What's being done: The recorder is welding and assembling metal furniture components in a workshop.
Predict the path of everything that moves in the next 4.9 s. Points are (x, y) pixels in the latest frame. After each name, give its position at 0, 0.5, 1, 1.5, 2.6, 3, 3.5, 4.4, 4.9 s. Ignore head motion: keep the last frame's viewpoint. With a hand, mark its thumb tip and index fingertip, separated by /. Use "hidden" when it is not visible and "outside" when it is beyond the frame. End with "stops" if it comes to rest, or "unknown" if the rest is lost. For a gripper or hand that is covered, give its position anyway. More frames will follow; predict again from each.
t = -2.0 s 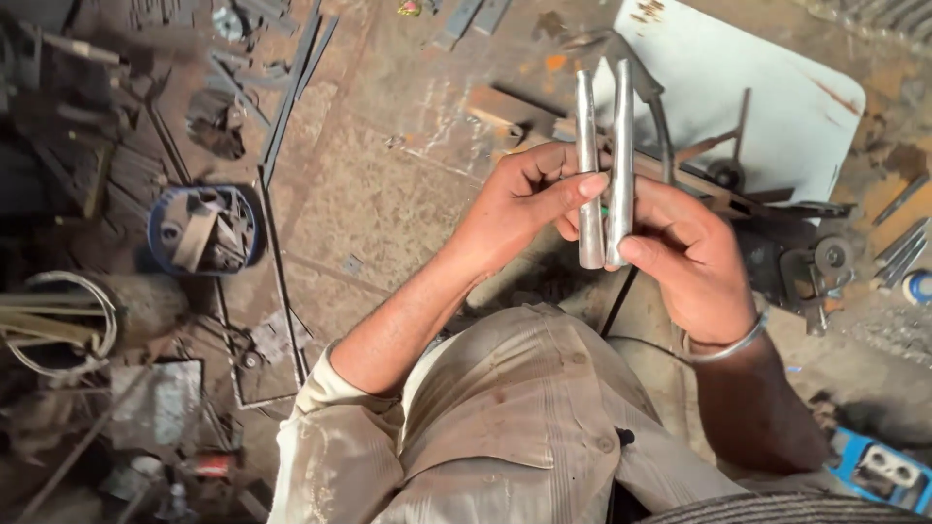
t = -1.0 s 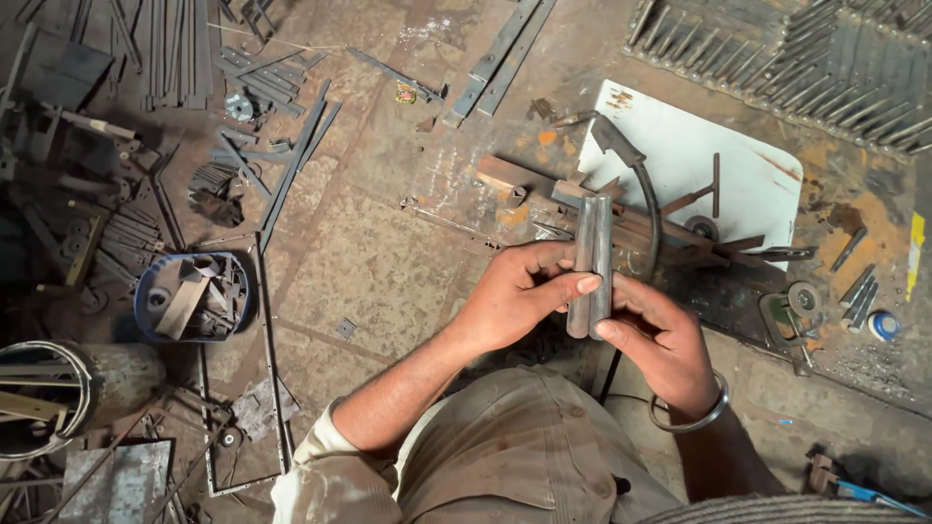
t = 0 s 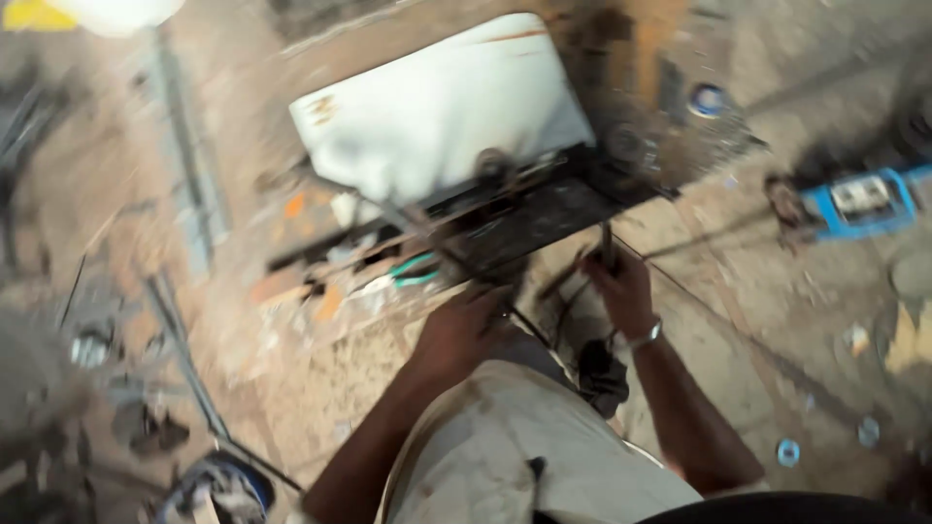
short steel rod: hidden hidden hidden (339, 273) (342, 264) (360, 269) stops
short steel rod: (607, 247) (680, 64) (628, 194) (323, 274) hidden hidden hidden hidden hidden
MIG welding torch with cable: (400, 218) (400, 218) (400, 218) (400, 218) (400, 218) (400, 218) (400, 218) (336, 184) (335, 184)
left hand: (507, 330)/(506, 291) (396, 352)/(383, 331) (272, 292)/(264, 272) (289, 243)/(316, 239) (315, 273)/(330, 259) (331, 272)/(342, 255) (336, 273)/(341, 261) (334, 278)/(342, 265) (333, 282)/(343, 268)
right hand: (589, 259)/(594, 263) (666, 82)/(678, 82) (634, 205)/(633, 214) (297, 284)/(297, 272) (325, 363)/(350, 356) (341, 323)/(363, 321) (333, 272)/(345, 276) (343, 201)/(361, 170) (298, 308)/(321, 309)

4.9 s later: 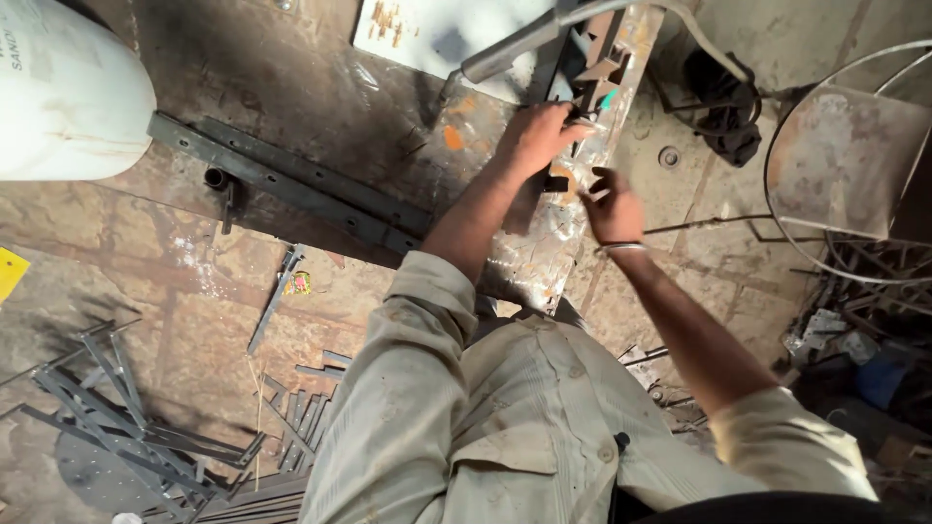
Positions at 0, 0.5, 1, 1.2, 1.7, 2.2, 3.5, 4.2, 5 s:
short steel rod: hidden (625, 151) (593, 109) stops
MIG welding torch with cable: (510, 49) (510, 49) (510, 49) (510, 49) (509, 44) (508, 10) (628, 319) (579, 243) (572, 229)
left hand: (593, 131)/(573, 123) (582, 125)/(570, 113) (576, 139)/(569, 109) (575, 141)/(567, 105) (496, 44)/(516, 79) outside (597, 132)/(566, 120) (585, 128)/(556, 127) (584, 131)/(557, 129)
right hand: (581, 186)/(599, 168) (608, 158)/(630, 148) (585, 126)/(615, 89) (581, 166)/(616, 136) (574, 251)/(598, 227) (626, 260)/(654, 241) (606, 317)/(618, 303) (563, 246)/(572, 242) (558, 229)/(572, 236)

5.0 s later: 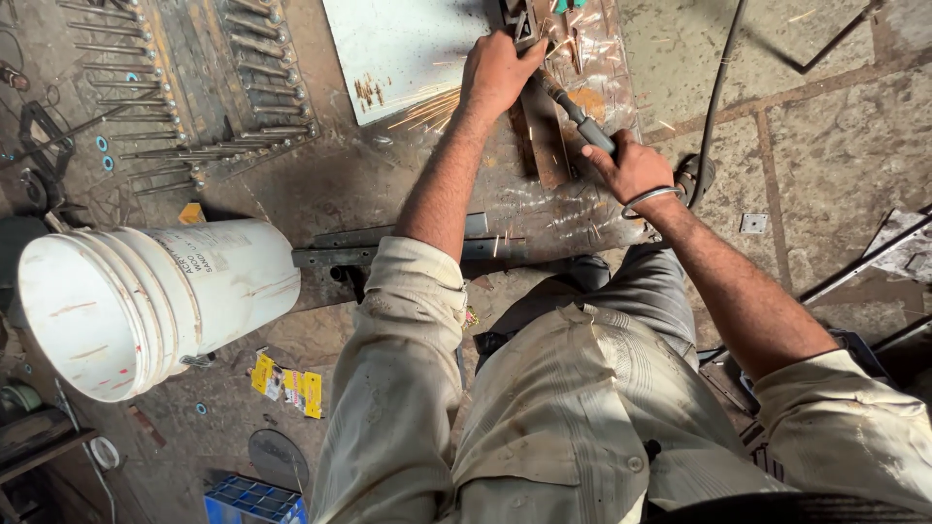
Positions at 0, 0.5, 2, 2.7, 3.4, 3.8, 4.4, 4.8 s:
MIG welding torch with cable: (600, 141) (600, 138) (609, 221) (512, 164) (490, 150) stops
left hand: (544, 44)/(523, 62) (547, 42)/(523, 55) (548, 163)/(568, 160) (526, 151)/(553, 144) (507, 134)/(540, 134) stops
right hand: (585, 151)/(618, 145) (587, 151)/(621, 142) (621, 208)/(617, 187) (535, 184)/(556, 159) (505, 173)/(533, 159) (497, 169)/(527, 155) (500, 170)/(533, 159) (500, 170)/(532, 161)

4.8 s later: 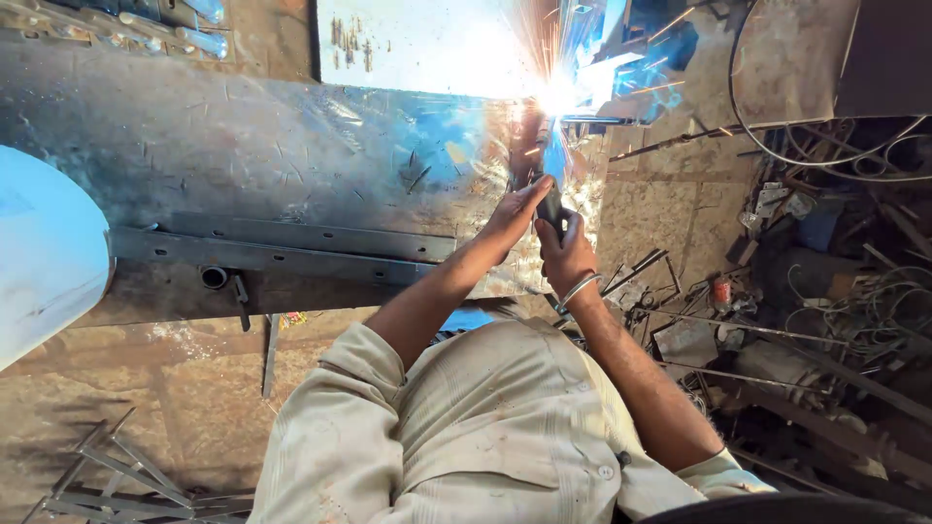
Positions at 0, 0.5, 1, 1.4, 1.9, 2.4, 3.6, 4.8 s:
MIG welding torch with cable: (549, 205) (552, 223) (556, 206) (557, 205) (557, 205) (562, 208) (592, 207) (608, 192)
left hand: (544, 183)/(558, 189) (548, 199)/(554, 219) (552, 184)/(562, 198) (554, 184)/(563, 198) (555, 184)/(553, 212) (559, 186)/(564, 208) (582, 189)/(584, 206) (595, 181)/(598, 194)
right hand: (538, 222)/(557, 218) (543, 239)/(560, 226) (545, 224)/(560, 216) (548, 223)/(560, 215) (550, 225)/(560, 218) (556, 226)/(566, 216) (591, 225)/(596, 215) (616, 216)/(616, 195)

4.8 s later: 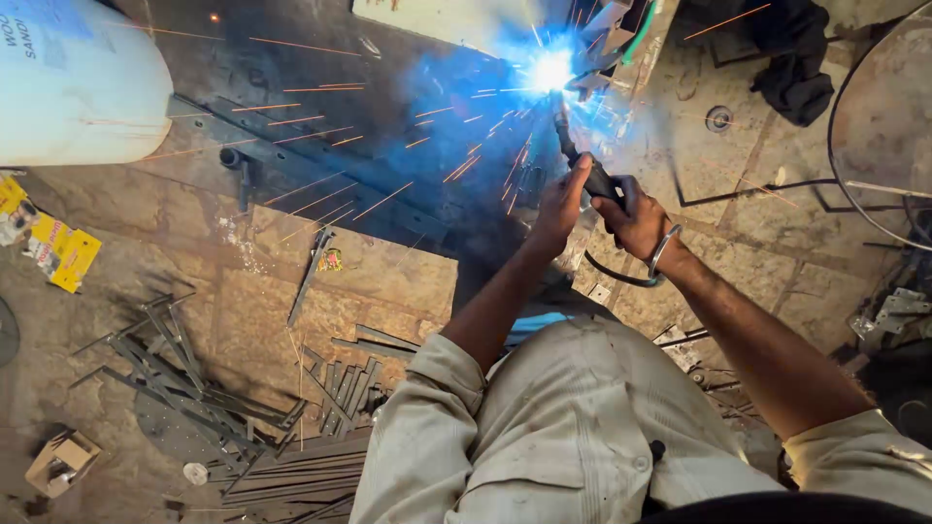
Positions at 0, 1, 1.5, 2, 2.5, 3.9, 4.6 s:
MIG welding torch with cable: (599, 180) (633, 167) (648, 147) (651, 140) (664, 123) (669, 71) (674, 68)
left hand: (585, 164)/(593, 184) (614, 152)/(611, 147) (625, 138)/(643, 148) (626, 131)/(645, 138) (638, 122)/(654, 124) (648, 83)/(669, 66) (654, 77)/(672, 60)
right hand: (596, 203)/(609, 187) (635, 190)/(641, 170) (655, 170)/(655, 152) (660, 161)/(658, 141) (678, 148)/(671, 118) (695, 79)/(676, 56) (702, 76)/(674, 52)

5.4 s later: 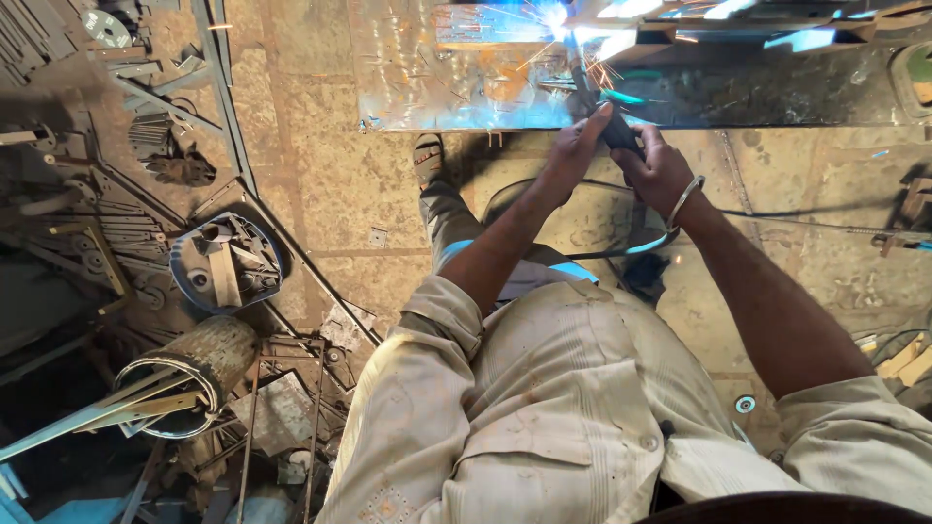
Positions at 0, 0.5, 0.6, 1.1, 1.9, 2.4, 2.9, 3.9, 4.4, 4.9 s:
MIG welding torch with cable: (616, 130) (637, 147) (642, 153) (635, 137) (626, 124) (623, 127) (624, 123) stops
left hand: (605, 110)/(620, 126) (625, 123)/(626, 151) (631, 131)/(631, 152) (615, 127)/(574, 117) (608, 120)/(593, 129) (607, 122)/(596, 131) (611, 120)/(596, 135) (616, 117)/(598, 131) (614, 117)/(596, 134) (614, 116)/(593, 143)
right hand: (613, 154)/(630, 131) (627, 165)/(638, 145) (631, 167)/(639, 155) (639, 147)/(633, 158) (631, 136)/(623, 154) (627, 137)/(622, 157) (629, 135)/(621, 153) (631, 134)/(625, 156) stops

